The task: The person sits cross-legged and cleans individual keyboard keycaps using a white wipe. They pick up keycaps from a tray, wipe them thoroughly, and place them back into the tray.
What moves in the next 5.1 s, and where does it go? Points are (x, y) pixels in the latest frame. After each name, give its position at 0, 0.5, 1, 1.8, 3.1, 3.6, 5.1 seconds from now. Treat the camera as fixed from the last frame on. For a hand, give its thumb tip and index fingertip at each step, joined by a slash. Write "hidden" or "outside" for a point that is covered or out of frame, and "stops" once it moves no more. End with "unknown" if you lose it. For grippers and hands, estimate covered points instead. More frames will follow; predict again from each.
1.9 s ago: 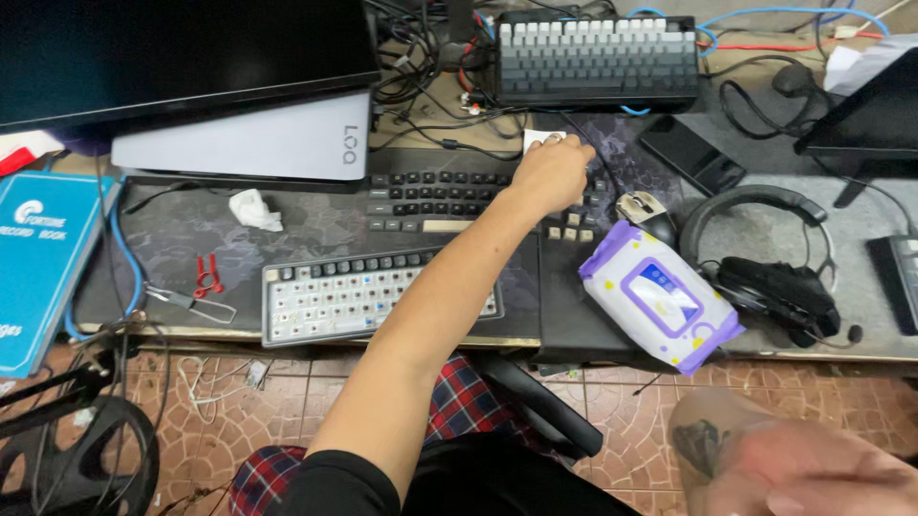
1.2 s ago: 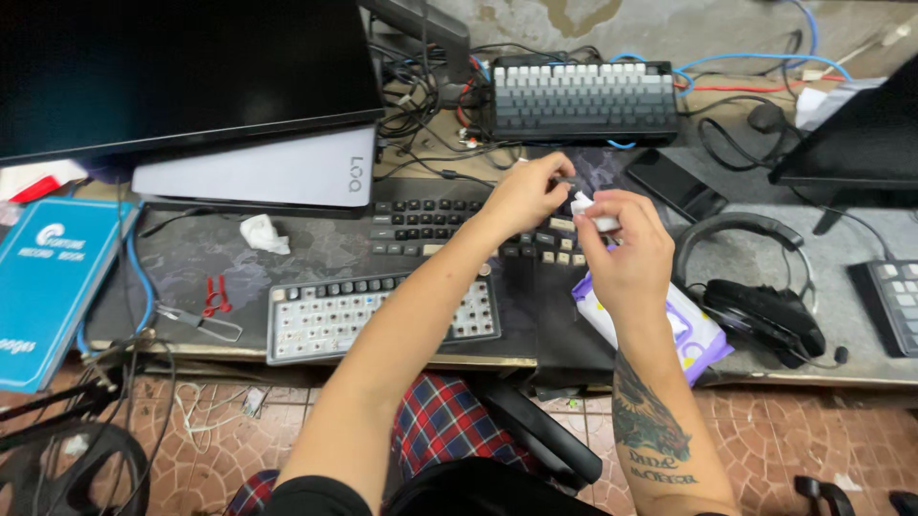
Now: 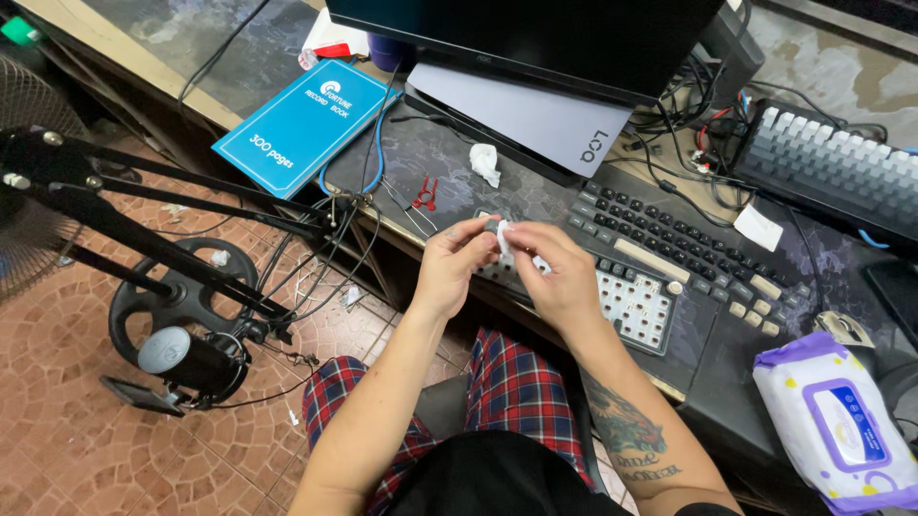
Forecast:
crumpled white wipe: (503, 235) (506, 237) (517, 214) (502, 224) (498, 225) (507, 227) (498, 239)
dark grey keycap: (492, 226) (491, 236) (489, 247) hidden hidden hidden (488, 229)
left hand: (489, 237)/(496, 220) (493, 249)/(502, 228) (477, 243)/(487, 231) (488, 247)/(492, 233) (483, 245)/(486, 242) (485, 240)/(495, 245) (481, 241)/(486, 224)
right hand: (517, 249)/(512, 233) (513, 246)/(510, 233) (521, 236)/(531, 227) (503, 252)/(502, 234) (503, 256)/(499, 235) (502, 248)/(505, 235) (509, 253)/(508, 241)

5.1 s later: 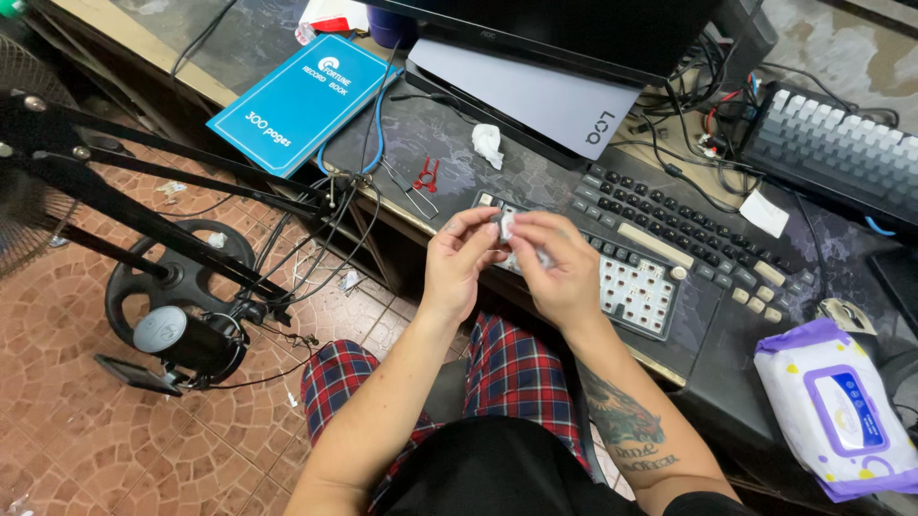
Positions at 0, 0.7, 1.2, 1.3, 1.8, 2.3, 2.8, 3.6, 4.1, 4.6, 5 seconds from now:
crumpled white wipe: (508, 226) (506, 235) (513, 249) (513, 250) (518, 244) (516, 236) (528, 251) (540, 255) (504, 236) (555, 230) (662, 256)
dark grey keycap: (496, 216) (497, 225) (492, 239) (492, 240) (494, 230) (501, 236) (499, 239) (500, 239) (494, 237) (576, 242) (638, 245)
left hand: (490, 229)/(494, 212) (486, 229)/(494, 214) (476, 234)/(493, 218) (476, 235)/(493, 218) (483, 234)/(487, 210) (493, 248)/(495, 224) (489, 245)/(485, 226) (486, 244)/(485, 226) (491, 250)/(490, 227) (542, 241)/(541, 226) (628, 235)/(627, 228)
right hand: (518, 241)/(518, 229) (515, 248)/(513, 240) (519, 260)/(518, 250) (518, 262)/(516, 252) (521, 257)/(523, 246) (519, 253)/(519, 241) (518, 252)/(520, 244) (518, 250)/(522, 241) (519, 255)/(517, 240) (557, 248)/(562, 238) (668, 264)/(666, 246)

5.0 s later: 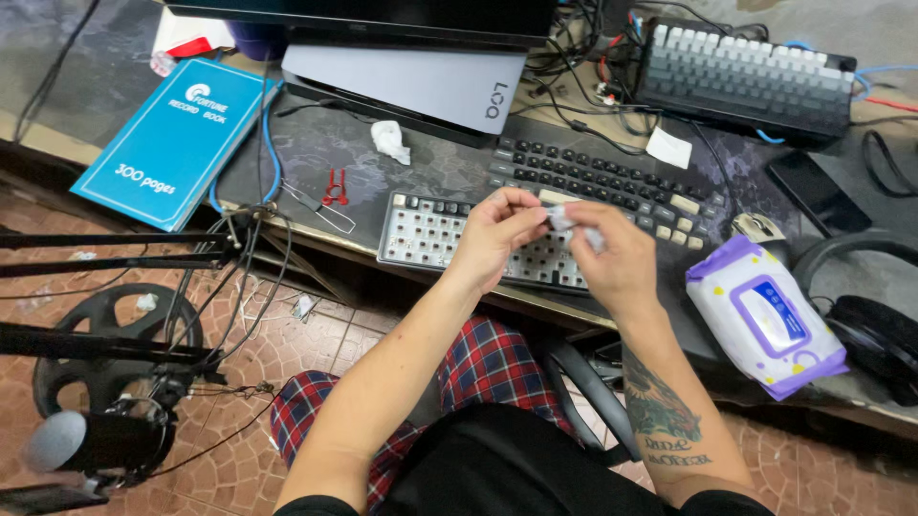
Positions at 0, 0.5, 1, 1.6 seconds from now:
crumpled white wipe: (571, 225) (627, 231) (613, 239) (608, 240)
dark grey keycap: (549, 218) (598, 217) (577, 221) (576, 222)
left hand: (538, 210)/(535, 203) (591, 218)/(588, 210) (570, 231)/(572, 217) (565, 229)/(567, 220)
right hand: (578, 231)/(573, 215) (604, 229)/(611, 211) (593, 232)/(593, 222) (589, 235)/(587, 222)

